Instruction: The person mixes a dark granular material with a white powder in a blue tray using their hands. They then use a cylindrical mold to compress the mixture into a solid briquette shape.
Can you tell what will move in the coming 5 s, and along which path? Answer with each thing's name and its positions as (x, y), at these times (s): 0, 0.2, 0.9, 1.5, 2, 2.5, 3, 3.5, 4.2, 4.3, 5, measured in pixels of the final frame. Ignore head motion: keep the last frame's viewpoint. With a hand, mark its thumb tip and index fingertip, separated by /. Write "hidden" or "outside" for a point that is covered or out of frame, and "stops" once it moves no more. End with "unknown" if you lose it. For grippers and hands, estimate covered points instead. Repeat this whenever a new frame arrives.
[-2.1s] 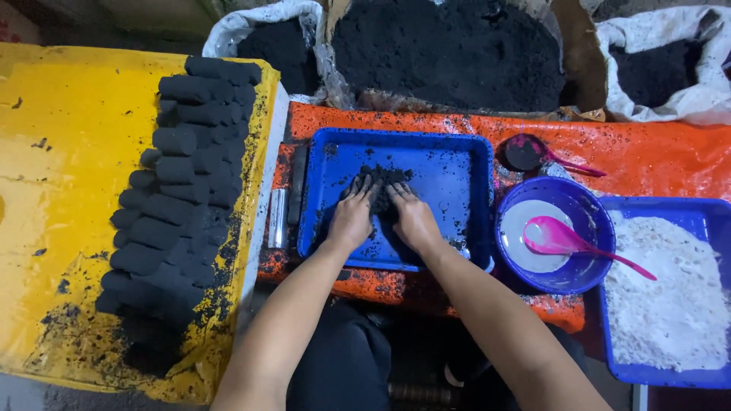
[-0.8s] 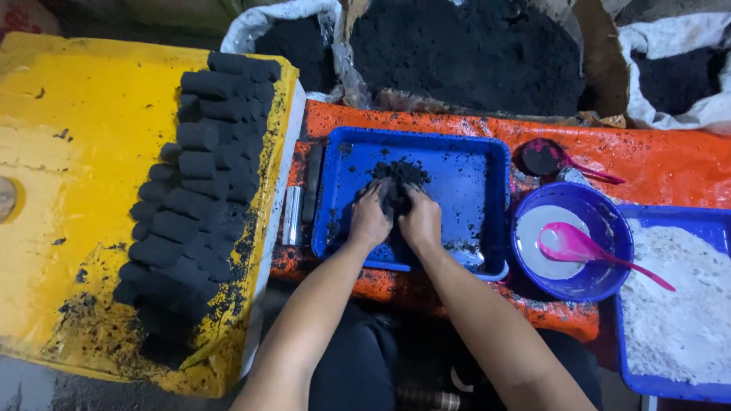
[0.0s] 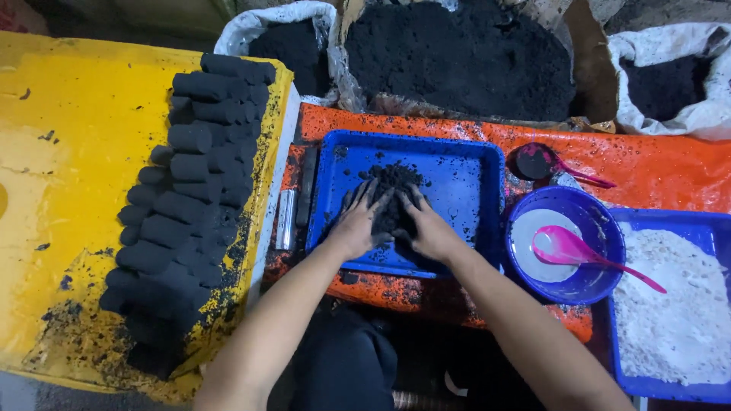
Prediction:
left hand: (392, 238)/(391, 192) (379, 223)/(389, 194) (406, 221)/(361, 177) (379, 201)/(379, 197) (384, 214)/(383, 203) (374, 208)/(382, 197) (360, 196)/(363, 189) (370, 194)/(375, 181) (382, 201)/(386, 171) (388, 217)/(387, 180) (384, 169)/(379, 154)
right hand: (392, 227)/(397, 190) (411, 233)/(399, 198) (411, 209)/(416, 195) (397, 210)/(393, 187) (394, 230)/(392, 196) (407, 222)/(393, 193) (415, 209)/(399, 186) (402, 213)/(391, 179) (395, 202)/(385, 167) (384, 196)/(381, 165) (414, 160)/(412, 151)

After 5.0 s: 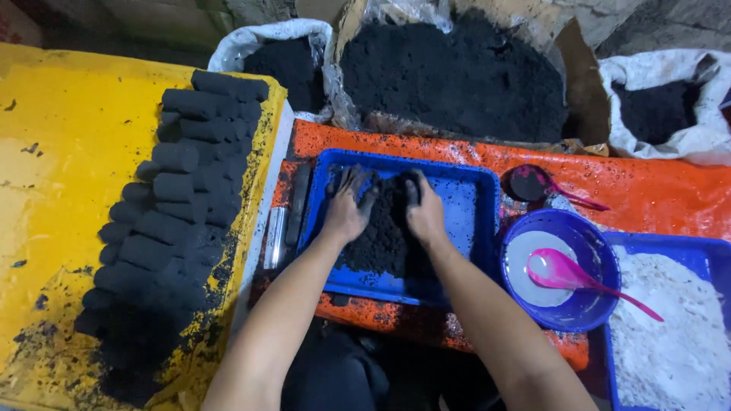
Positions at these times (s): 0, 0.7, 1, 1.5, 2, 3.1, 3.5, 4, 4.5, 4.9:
silver metal cylindrical mold: (275, 237) (275, 237) (275, 237) (275, 237) (285, 197) (375, 228) (393, 215) (401, 219) (450, 221) (451, 219)
clump of black charcoal mixture: (383, 226) (385, 224) (389, 229) (387, 236) (408, 252) (408, 252) (408, 252) (408, 252) (408, 252) (421, 240)
left hand: (377, 190)/(373, 174) (387, 212)/(364, 195) (373, 270)/(366, 223) (359, 248)/(356, 243) (296, 229)/(297, 202) (362, 239)/(359, 240) (381, 232)/(379, 234) (391, 233)/(386, 229) (431, 241)/(435, 228) (419, 257)/(397, 208)
right hand: (408, 181)/(406, 171) (389, 212)/(393, 194) (391, 230)/(409, 214) (419, 241)/(416, 231) (426, 268)/(421, 250) (429, 251)/(421, 241) (450, 233)/(451, 226) (446, 237)/(447, 234) (459, 233)/(464, 214) (453, 231)/(465, 207)

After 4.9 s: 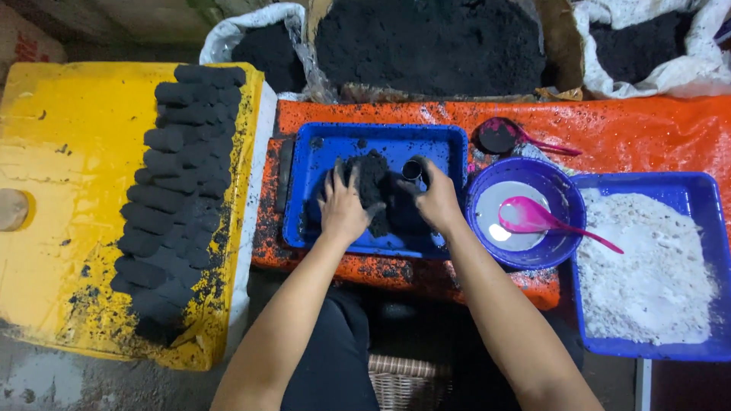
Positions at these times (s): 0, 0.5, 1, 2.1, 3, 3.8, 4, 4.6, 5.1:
clump of black charcoal mixture: (370, 190) (369, 191) (367, 194) (366, 191) (372, 210) stops
left hand: (380, 208)/(357, 167) (351, 199)/(354, 196) (346, 180)/(351, 179) (349, 199)/(356, 193) (384, 154)/(384, 157) (398, 161)/(397, 164) (397, 160)/(396, 165) (400, 159)/(400, 166) (402, 161)/(404, 170)

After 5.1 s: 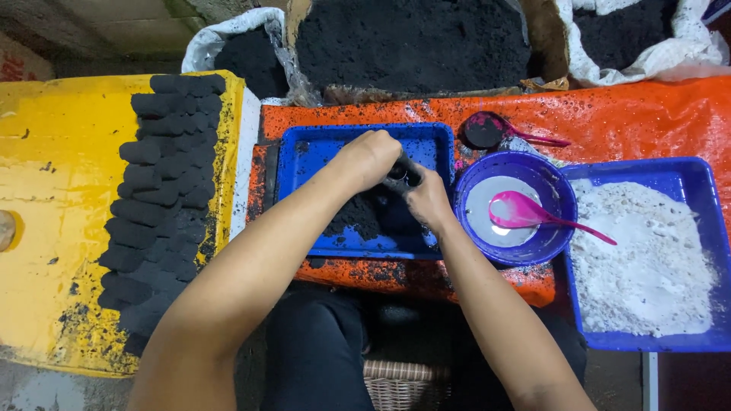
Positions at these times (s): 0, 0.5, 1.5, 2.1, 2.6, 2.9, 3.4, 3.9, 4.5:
clump of black charcoal mixture: (358, 213) (358, 213) (355, 207) (354, 196) (357, 208) stops
left hand: (382, 162)/(385, 171) (388, 150)/(387, 159) (370, 193)/(365, 159) (331, 191)/(339, 184) (361, 163)/(366, 153) (375, 162)/(380, 157) (373, 159)/(376, 161) (378, 160)/(382, 161) (381, 163)/(386, 164)

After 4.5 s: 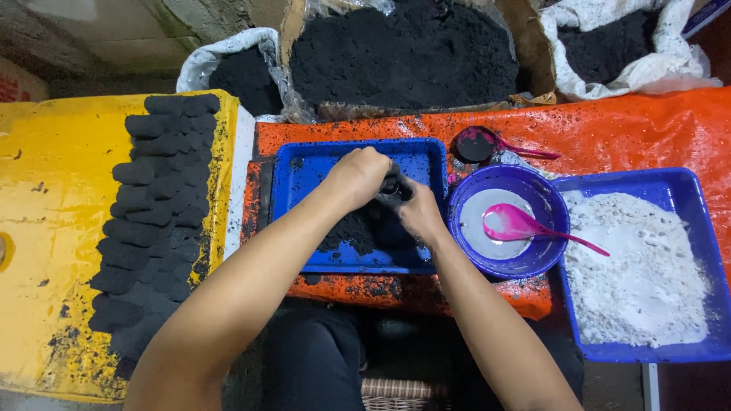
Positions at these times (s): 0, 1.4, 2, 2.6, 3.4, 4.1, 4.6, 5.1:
left hand: (373, 181)/(379, 181) (330, 204)/(336, 197) (364, 179)/(366, 176) (369, 176)/(371, 179) (373, 176)/(378, 178) (372, 177)/(377, 181) (374, 186)/(384, 184) (358, 212)/(359, 183)

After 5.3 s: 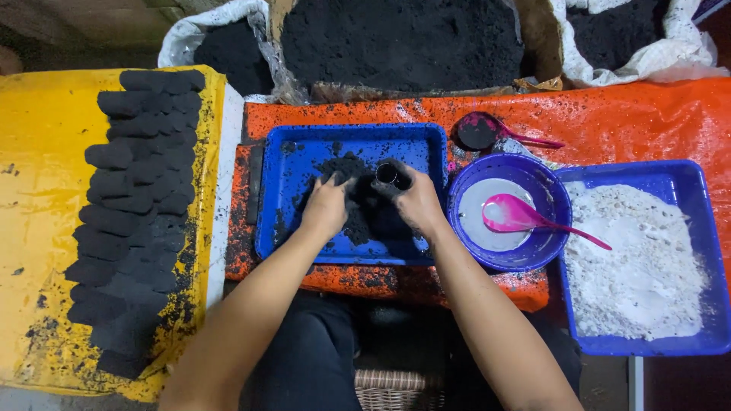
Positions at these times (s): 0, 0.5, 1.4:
clump of black charcoal mixture: (352, 201) (348, 207) (352, 221)
left hand: (337, 207)/(352, 183) (329, 192)/(335, 185) (371, 164)/(373, 165)

